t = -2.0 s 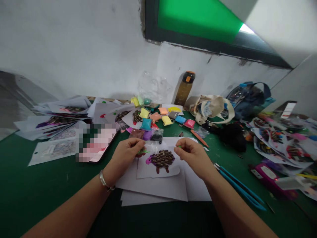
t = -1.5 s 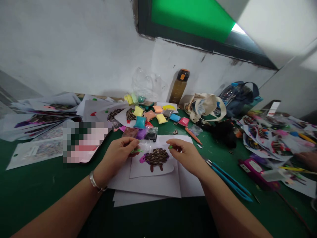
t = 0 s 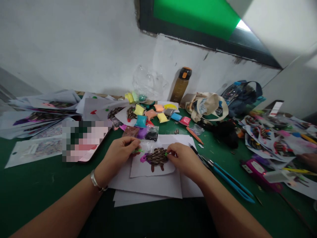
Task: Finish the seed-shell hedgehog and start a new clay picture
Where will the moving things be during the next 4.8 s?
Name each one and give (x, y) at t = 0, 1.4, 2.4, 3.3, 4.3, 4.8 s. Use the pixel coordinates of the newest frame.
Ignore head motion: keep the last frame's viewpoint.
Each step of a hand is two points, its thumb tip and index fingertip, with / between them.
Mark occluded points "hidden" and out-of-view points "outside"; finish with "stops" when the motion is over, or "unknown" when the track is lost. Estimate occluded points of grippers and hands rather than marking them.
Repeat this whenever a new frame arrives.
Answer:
clear plastic bag of green clay: (143, 147) (152, 150) (155, 149) (154, 147) (153, 153) (153, 153)
left hand: (141, 140)/(141, 145) (151, 147)/(152, 143) (153, 148)/(150, 156) stops
right hand: (171, 155)/(168, 155) (163, 152)/(164, 150) (160, 157)/(156, 155) (162, 151)/(159, 156) (159, 156)/(152, 160) (160, 157)/(154, 152)

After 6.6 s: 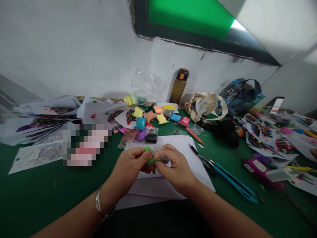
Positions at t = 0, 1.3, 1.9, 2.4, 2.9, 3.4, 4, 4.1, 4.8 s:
clear plastic bag of green clay: (156, 157) (149, 143) (144, 139) stops
left hand: (154, 152)/(155, 162) (146, 144)/(144, 150) (141, 141)/(140, 145) (140, 140)/(138, 143) (139, 139)/(140, 141) (142, 140)/(138, 141) (142, 141)/(139, 146) stops
right hand: (158, 162)/(153, 164) (171, 144)/(171, 144) (172, 144)/(175, 139) (174, 139)/(173, 142) (172, 139)/(173, 147) (170, 143)/(172, 148) (171, 145)/(171, 143) (171, 144)/(169, 142) (157, 156)/(157, 160)

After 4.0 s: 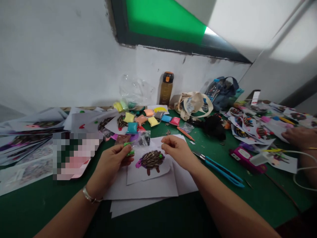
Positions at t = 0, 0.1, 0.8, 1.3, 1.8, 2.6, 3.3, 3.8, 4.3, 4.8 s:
right hand: (162, 146)/(162, 144) (162, 145)/(160, 143) (151, 159)/(151, 163) (155, 160)/(151, 163) (156, 162)/(151, 165) (152, 162)/(152, 165) (154, 159)/(154, 162) (154, 160)/(152, 163) (154, 161)/(151, 164) (156, 166)/(155, 168)

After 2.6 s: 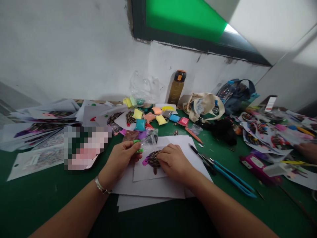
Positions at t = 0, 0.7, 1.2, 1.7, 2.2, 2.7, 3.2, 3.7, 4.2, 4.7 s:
clear plastic bag of green clay: (145, 142) (145, 142) (145, 143) (145, 143) (145, 142) (145, 142) (144, 144) (143, 145) (142, 147) (137, 146)
right hand: (159, 160)/(159, 164) (161, 158)/(161, 161) (162, 159)/(159, 162) (161, 159)/(159, 162) (163, 164)/(162, 167) (162, 163)/(163, 163) (161, 161)/(163, 165) (160, 164)/(162, 167) (161, 167)/(160, 172) (166, 161)/(163, 163)

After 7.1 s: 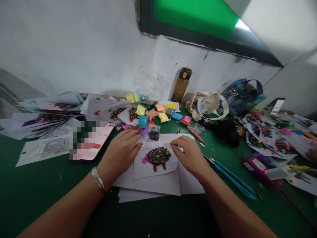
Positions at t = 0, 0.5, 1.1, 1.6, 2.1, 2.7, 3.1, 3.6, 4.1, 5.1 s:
clear plastic bag of green clay: (143, 140) (141, 138) (155, 152) (153, 154) (152, 156) (153, 157) (152, 155) (154, 152) (154, 154) (158, 155)
left hand: (143, 143)/(144, 136) (139, 142)/(140, 133) (155, 154)/(155, 140) (153, 147)/(151, 152) (154, 146)/(149, 154) (154, 144)/(148, 155) (151, 141)/(146, 155) (150, 139)/(149, 150) (153, 142)/(145, 156) (157, 148)/(154, 156)
right hand: (173, 145)/(170, 147) (171, 150)/(167, 152) (164, 150)/(161, 154) (166, 149)/(164, 157) (160, 161)/(162, 162) (161, 158)/(162, 164) (164, 154)/(164, 160) (167, 151)/(165, 161) (166, 151)/(162, 155) (164, 152)/(169, 158)

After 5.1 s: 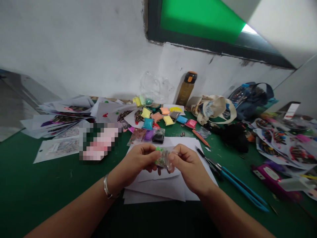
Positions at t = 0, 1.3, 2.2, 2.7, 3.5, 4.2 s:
clear plastic bag of green clay: (163, 158) (162, 157) (164, 157) (158, 157) (156, 156) (157, 162)
left hand: (163, 151)/(159, 158) (160, 146)/(156, 156) (159, 147)/(158, 150) (156, 144)/(155, 146) (153, 146)/(154, 148) (157, 148)/(155, 153)
right hand: (169, 155)/(174, 161) (168, 163)/(167, 145) (173, 154)/(170, 150) (166, 154)/(168, 148) (163, 155)/(157, 147) (155, 160)/(153, 149)

